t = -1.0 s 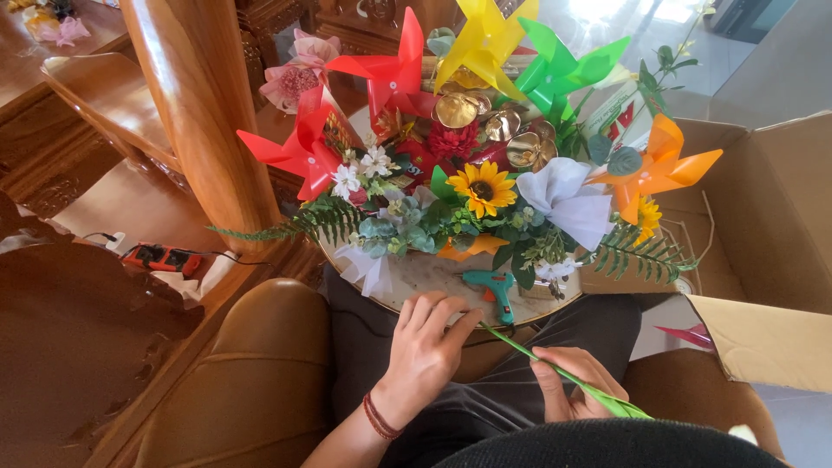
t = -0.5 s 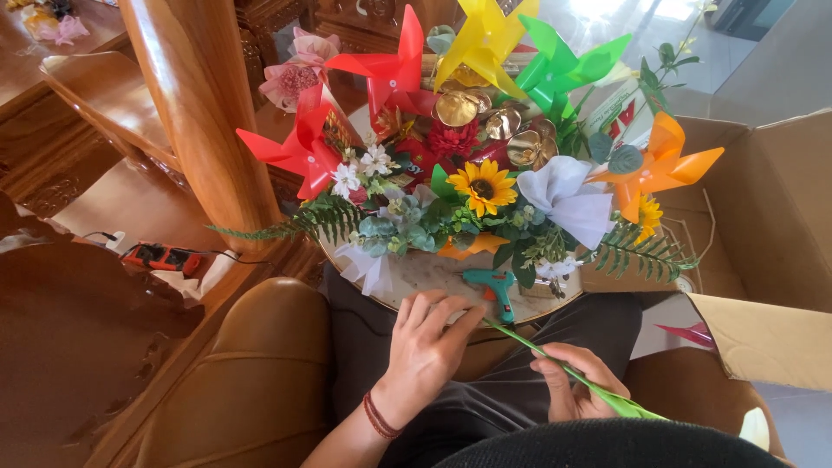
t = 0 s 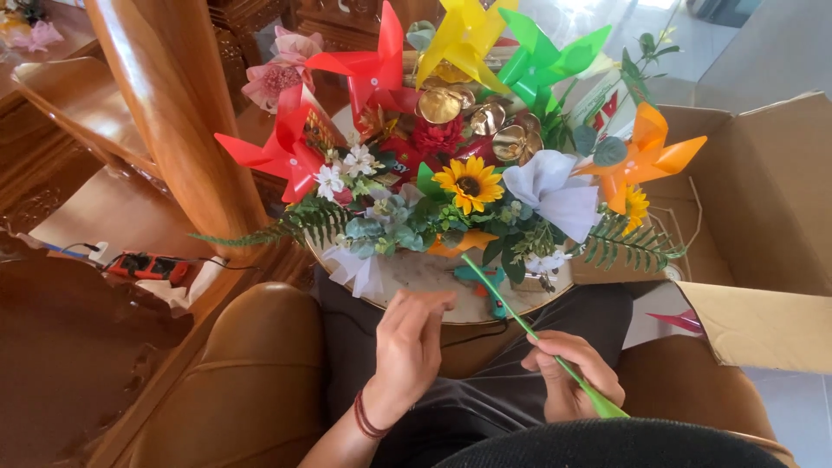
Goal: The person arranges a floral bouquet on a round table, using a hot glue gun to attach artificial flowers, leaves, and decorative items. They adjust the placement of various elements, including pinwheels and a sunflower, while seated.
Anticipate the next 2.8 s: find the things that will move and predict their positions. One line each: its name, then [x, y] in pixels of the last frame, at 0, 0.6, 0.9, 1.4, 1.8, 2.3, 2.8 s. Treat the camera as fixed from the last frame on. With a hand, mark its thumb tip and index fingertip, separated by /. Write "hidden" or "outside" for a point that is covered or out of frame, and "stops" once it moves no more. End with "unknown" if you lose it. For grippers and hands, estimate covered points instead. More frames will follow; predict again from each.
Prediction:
white artificial flower with green stem: [585, 386] [564, 349] [536, 320] [521, 313] [521, 314] [517, 314] [559, 331]
left hand: [441, 305]/[455, 297] [433, 304]/[436, 296] [457, 324]/[452, 315] [470, 343]/[473, 337] [470, 344]/[475, 341] [473, 348]/[472, 342] [452, 321]/[451, 308]
right hand: [545, 351]/[536, 340] [522, 341]/[512, 331] [521, 324]/[514, 316] [514, 318]/[507, 311] [512, 319]/[504, 315] [513, 318]/[503, 316] [538, 331]/[528, 328]

